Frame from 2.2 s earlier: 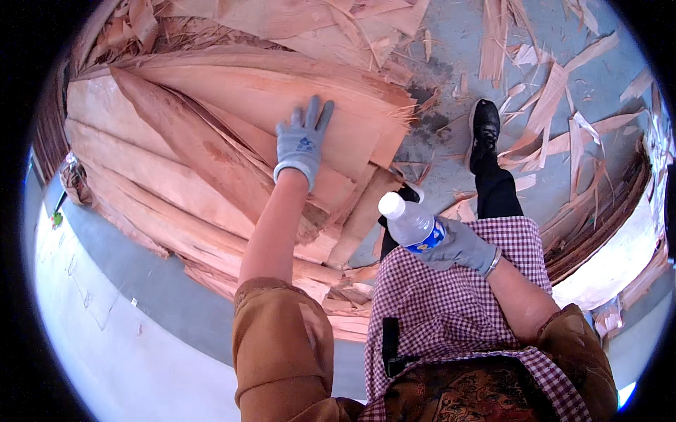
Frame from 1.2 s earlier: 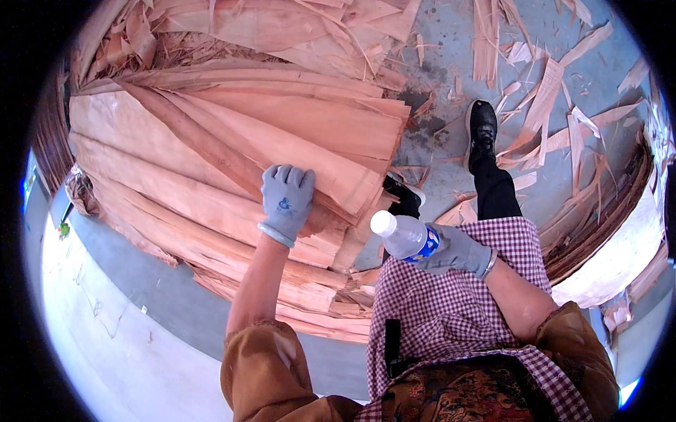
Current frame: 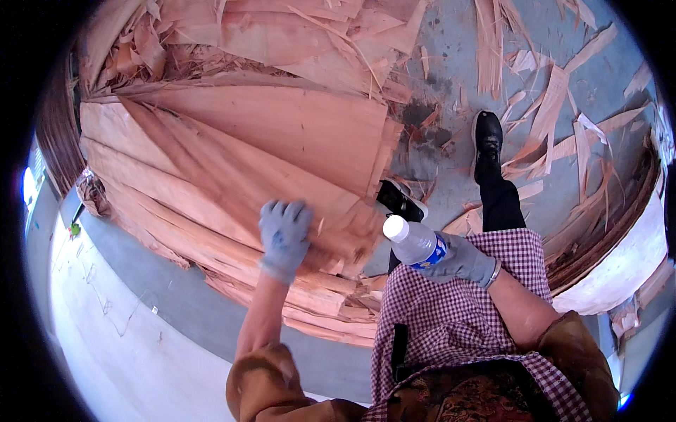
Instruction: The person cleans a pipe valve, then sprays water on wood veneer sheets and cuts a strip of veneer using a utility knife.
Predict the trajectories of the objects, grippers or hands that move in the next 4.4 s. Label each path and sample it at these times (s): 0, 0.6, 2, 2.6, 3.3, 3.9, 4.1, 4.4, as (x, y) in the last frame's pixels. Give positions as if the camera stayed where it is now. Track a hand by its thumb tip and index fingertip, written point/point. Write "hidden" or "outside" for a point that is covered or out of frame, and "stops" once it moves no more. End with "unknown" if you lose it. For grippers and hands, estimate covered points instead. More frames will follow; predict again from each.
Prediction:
clear plastic water bottle with blue label: (417, 244) (416, 242) (419, 239) (418, 240) (419, 241) (575, 340) outside (604, 372)
bunch of narrow veneer strips: (259, 169) (257, 193) (291, 111) (282, 138) (248, 164) hidden hidden hidden
left hand: (302, 228)/(308, 216) (289, 266)/(295, 251) (351, 118)/(351, 106) (329, 170)/(331, 160) (336, 187)/(341, 172) (380, 385)/(376, 376) (370, 398)/(368, 386) (369, 320)/(366, 310)
right hand: (425, 275)/(420, 242) (425, 272)/(421, 238) (426, 274)/(421, 237) (425, 274)/(421, 238) (428, 272)/(422, 240) (553, 380)/(567, 322) outside (584, 398)/(611, 350)

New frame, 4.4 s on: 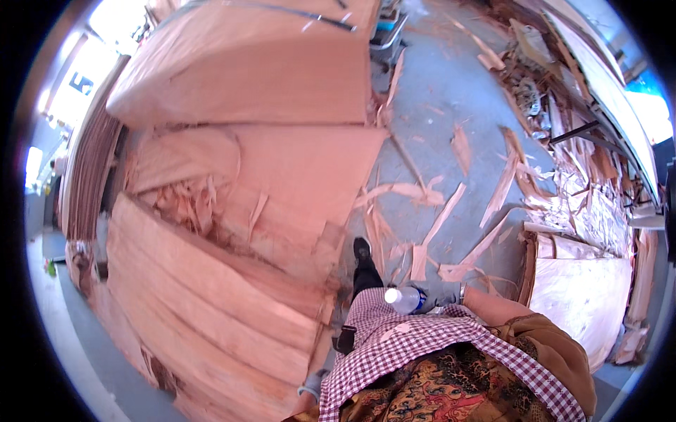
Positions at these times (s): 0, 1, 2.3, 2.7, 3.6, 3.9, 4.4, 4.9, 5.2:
clear plastic water bottle with blue label: (408, 301) (436, 73) hidden hidden hidden hidden hidden hidden hidden
black utility knife: (341, 4) (341, 4) (331, 8) (344, 1) outside (343, 10) stops
long blue rod with black handle: (290, 11) (290, 11) (290, 11) (290, 11) (290, 11) (278, 21) (272, 22) (282, 24) (282, 23)
left hand: (330, 372)/(328, 371) (386, 164)/(381, 165) (333, 20)/(326, 22) (355, 8)/(348, 14) (320, 61)/(324, 59) (346, 39)/(339, 46) (352, 53)/(343, 57) (352, 43)/(345, 49) (349, 38)/(343, 46)
right hand: (415, 316)/(402, 294) (443, 83)/(439, 70) (425, 36)/(420, 37) (393, 1)/(386, 5) outside (347, 13)/(346, 14) (349, 13)/(349, 14) stops

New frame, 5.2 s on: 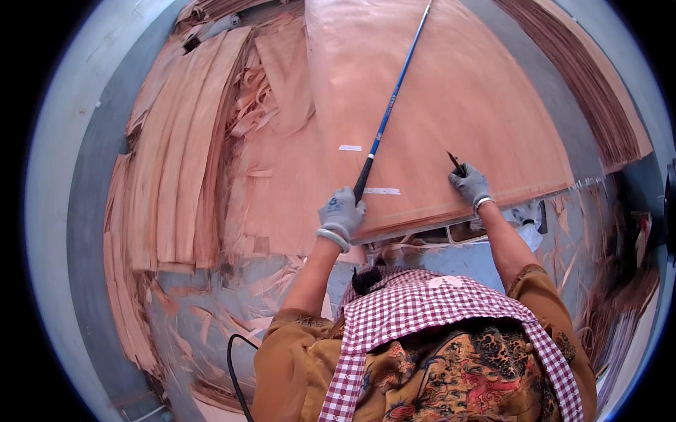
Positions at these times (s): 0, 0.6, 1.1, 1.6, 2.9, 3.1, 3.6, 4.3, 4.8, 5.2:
black utility knife: (457, 166) (467, 179) (564, 176) (555, 175) (555, 177) (557, 172) (548, 173) (561, 160) (545, 148) (548, 152)
long blue rod with black handle: (391, 103) (408, 90) (407, 80) (414, 107) (411, 97) (408, 100) (408, 99) (412, 99) (424, 85) (447, 70)
large veneer sheet with white tape patches: (428, 111) (428, 111) (428, 111) (428, 111) (439, 105) (436, 110) (437, 108) (436, 106) (420, 96) (412, 97)
left hand: (364, 201)/(351, 199) (403, 191)/(401, 199) (455, 215)/(452, 224) (465, 221)/(460, 228) (457, 225)/(452, 228) (456, 226)/(451, 230) (455, 224)/(448, 231) (464, 228)/(458, 232) (501, 195)/(494, 183) (526, 153)/(527, 155)
right hand: (453, 176)/(458, 176) (460, 188)/(457, 187) (557, 183)/(557, 179) (551, 180)/(554, 176) (557, 184)/(558, 180) (557, 180)/(558, 178) (555, 178)/(555, 177) (557, 170)/(555, 170) (543, 156)/(543, 155) (540, 167)/(534, 150)

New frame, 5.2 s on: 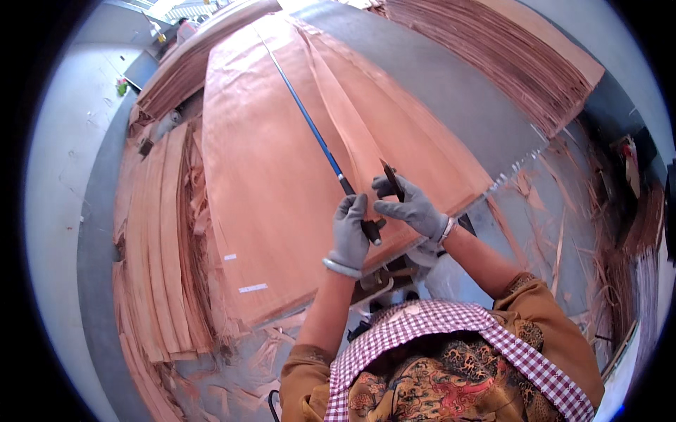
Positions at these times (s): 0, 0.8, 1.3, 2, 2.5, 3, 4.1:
black utility knife: (393, 181) (397, 195) (336, 182) (332, 204) (385, 227) (344, 200) (273, 159)
long blue rod with black handle: (312, 127) (300, 133) (288, 148) (379, 260) (379, 267) (379, 280) (334, 273)
large veneer sheet with white tape patches: (290, 169) (293, 157) (271, 148) (263, 151) (270, 145) (254, 153) (253, 155)
left hand: (359, 200)/(364, 201) (347, 212)/(350, 216) (358, 279)/(362, 270) (398, 279)/(402, 271) (417, 281)/(419, 272) (281, 299)/(281, 292) (248, 320)/(242, 314)
right hand: (381, 208)/(377, 187) (392, 202)/(383, 188) (338, 194)/(336, 179) (332, 219)/(326, 214) (375, 240)/(375, 243) (332, 228)/(330, 231) (264, 178)/(268, 195)

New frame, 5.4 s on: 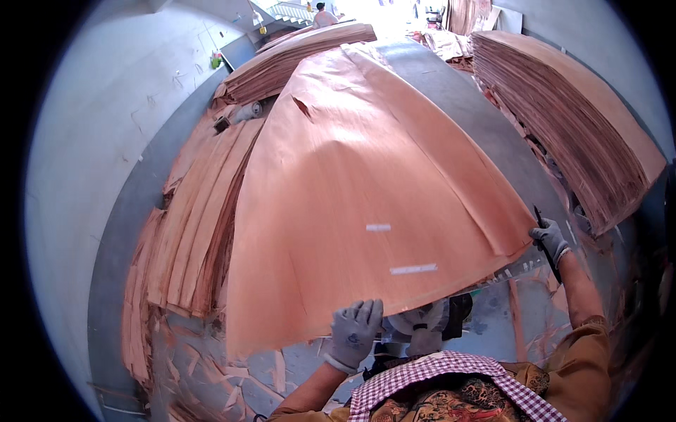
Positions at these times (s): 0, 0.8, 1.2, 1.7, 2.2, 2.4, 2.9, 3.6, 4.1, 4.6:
black utility knife: (540, 220) (538, 211) (559, 225) (558, 233) (565, 279) (563, 217) (561, 298) (527, 253) (533, 295) (546, 245)
long blue rod with black handle: (552, 266) (545, 259) (566, 271) (563, 276) (562, 318) (570, 262) (553, 267) (508, 186) (516, 188) (517, 169)
large veneer sheet with white tape patches: (364, 195) (363, 181) (360, 209) (379, 201) (397, 202) (396, 180) (410, 184) (420, 172) (434, 189) (427, 171)
left hand: (374, 323)/(379, 304) (357, 280)/(355, 265) (276, 358)/(279, 354) (274, 342)/(268, 338) (262, 325)/(259, 320) (274, 276)/(277, 278) (278, 277)/(283, 277) (280, 268)/(285, 273) (337, 323)/(325, 314) (355, 265)/(353, 263)
right hand: (533, 231)/(534, 231) (530, 223)/(531, 223) (549, 233)/(552, 230) (552, 241)/(553, 239) (557, 279)/(563, 263) (554, 223)/(557, 221) (551, 298)/(554, 303) (518, 260)/(510, 252) (524, 298)/(526, 289) (537, 248)/(535, 243)

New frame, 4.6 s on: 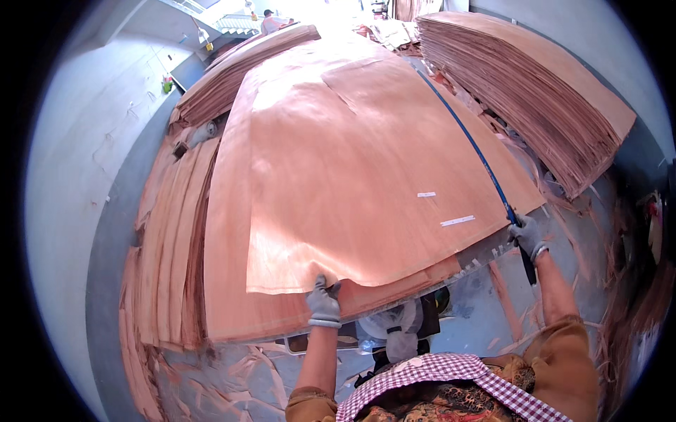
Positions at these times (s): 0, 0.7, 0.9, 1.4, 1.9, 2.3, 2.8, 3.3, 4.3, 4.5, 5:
black utility knife: (519, 222) (506, 268) (491, 256) (473, 257) (461, 272) (475, 315) (431, 348) (441, 354) hidden hidden (364, 338)
long blue rod with black handle: (475, 148) (445, 164) (428, 164) (407, 166) (372, 201) (294, 222) (249, 286) stops
large veneer sheet with white tape patches: (375, 169) (390, 178) (389, 166) (397, 165) (386, 255) stops
white paper tape strip: hidden hidden hidden hidden hidden hidden hidden (387, 360) (520, 300) (540, 280) (394, 366)
left hand: (320, 277)/(318, 274) (365, 297)/(361, 291) (349, 265)/(351, 265) (397, 275)/(399, 272) (391, 298)/(407, 302) (289, 296)/(295, 290) (399, 361)/(405, 340) (392, 315)/(393, 316) (438, 347)/(433, 341) (420, 353)/(420, 352) (379, 378)/(381, 368)
right hand: (510, 227)/(507, 222) (498, 274)/(495, 263) (484, 263)/(481, 251) (466, 266)/(463, 251) (456, 286)/(453, 279) (466, 328)/(461, 330) (420, 356)/(417, 357) (431, 360)/(433, 349) (598, 288)/(596, 280) (641, 222)/(644, 210) (370, 337)/(360, 335)

